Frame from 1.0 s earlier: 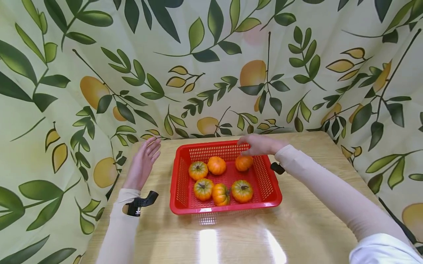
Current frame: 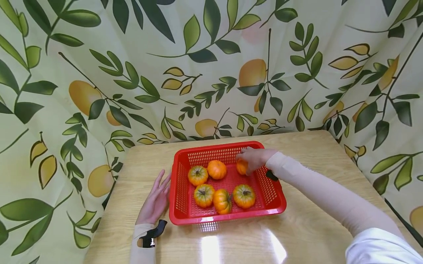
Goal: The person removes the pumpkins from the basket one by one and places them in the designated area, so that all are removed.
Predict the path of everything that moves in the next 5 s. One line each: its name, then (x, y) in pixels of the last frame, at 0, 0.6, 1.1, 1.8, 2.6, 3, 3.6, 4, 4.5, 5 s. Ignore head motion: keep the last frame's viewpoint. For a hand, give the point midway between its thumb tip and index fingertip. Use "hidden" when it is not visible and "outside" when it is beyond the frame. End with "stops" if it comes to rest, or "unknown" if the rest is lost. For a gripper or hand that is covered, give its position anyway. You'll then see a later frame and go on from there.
orange pumpkin with green stem: (243, 166) (240, 165) (240, 163) (239, 167) (237, 173) (237, 173) (238, 164) (241, 157) (249, 151) (259, 144)
left hand: (164, 178) (172, 186) (173, 187) (173, 187) (173, 187) (175, 191) (175, 191) (175, 190) (176, 189) (179, 190)
right hand: (243, 169) (240, 164) (236, 158) (238, 165) (233, 176) (234, 177) (236, 166) (237, 159) (246, 151) (256, 143)

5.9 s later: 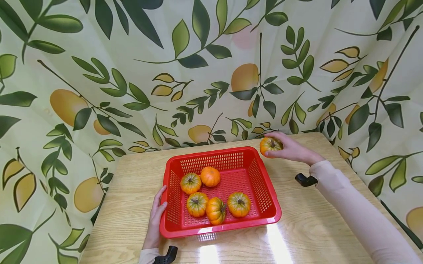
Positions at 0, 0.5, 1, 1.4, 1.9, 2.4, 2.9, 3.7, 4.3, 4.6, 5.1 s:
orange pumpkin with green stem: (270, 147) (273, 151) (272, 155) (272, 158) (271, 162) (273, 166) (274, 167) stops
right hand: (268, 145) (271, 149) (270, 153) (269, 155) (269, 159) (271, 163) (272, 164) (272, 165) (272, 165) (275, 161) (274, 148)

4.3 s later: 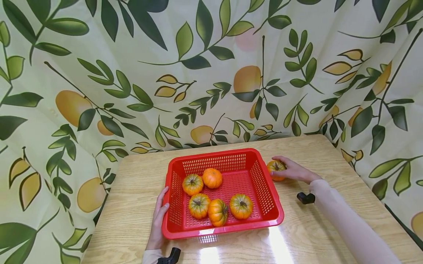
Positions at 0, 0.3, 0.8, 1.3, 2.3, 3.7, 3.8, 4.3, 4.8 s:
right hand: (275, 166) (277, 163) (276, 150) (261, 145) (225, 150) (208, 169) (208, 171) (209, 176) (210, 180)

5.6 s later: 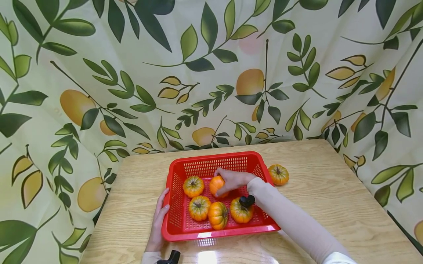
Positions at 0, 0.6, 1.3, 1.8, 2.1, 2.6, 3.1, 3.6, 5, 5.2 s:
orange pumpkin with green stem: (218, 186) (218, 184) (217, 181) (216, 178) stops
right hand: (217, 189) (214, 188) (215, 185) (211, 180) stops

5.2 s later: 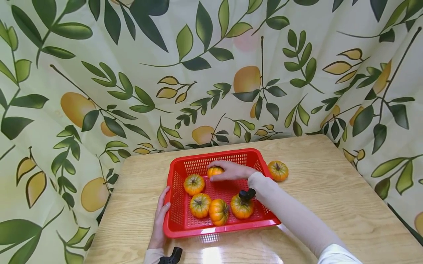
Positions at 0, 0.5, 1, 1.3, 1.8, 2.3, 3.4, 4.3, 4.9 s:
orange pumpkin with green stem: (216, 173) (216, 173) (226, 169) (234, 166) (246, 156) (257, 157) (295, 149) (299, 158) (302, 165)
right hand: (210, 175) (210, 176) (221, 171) (228, 168) (242, 153) (253, 159) (289, 148) (295, 156) (299, 162)

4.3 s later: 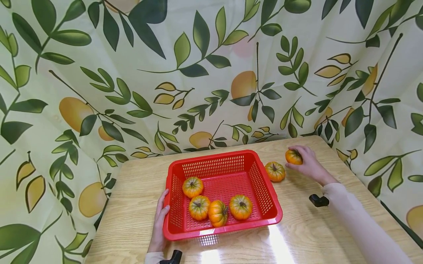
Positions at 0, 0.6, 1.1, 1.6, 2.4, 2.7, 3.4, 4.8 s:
orange pumpkin with green stem: (295, 158) (298, 164) (297, 167) (297, 168) (299, 174) stops
right hand: (291, 157) (295, 162) (294, 164) (295, 166) (288, 153) (275, 153) (248, 161) (226, 191)

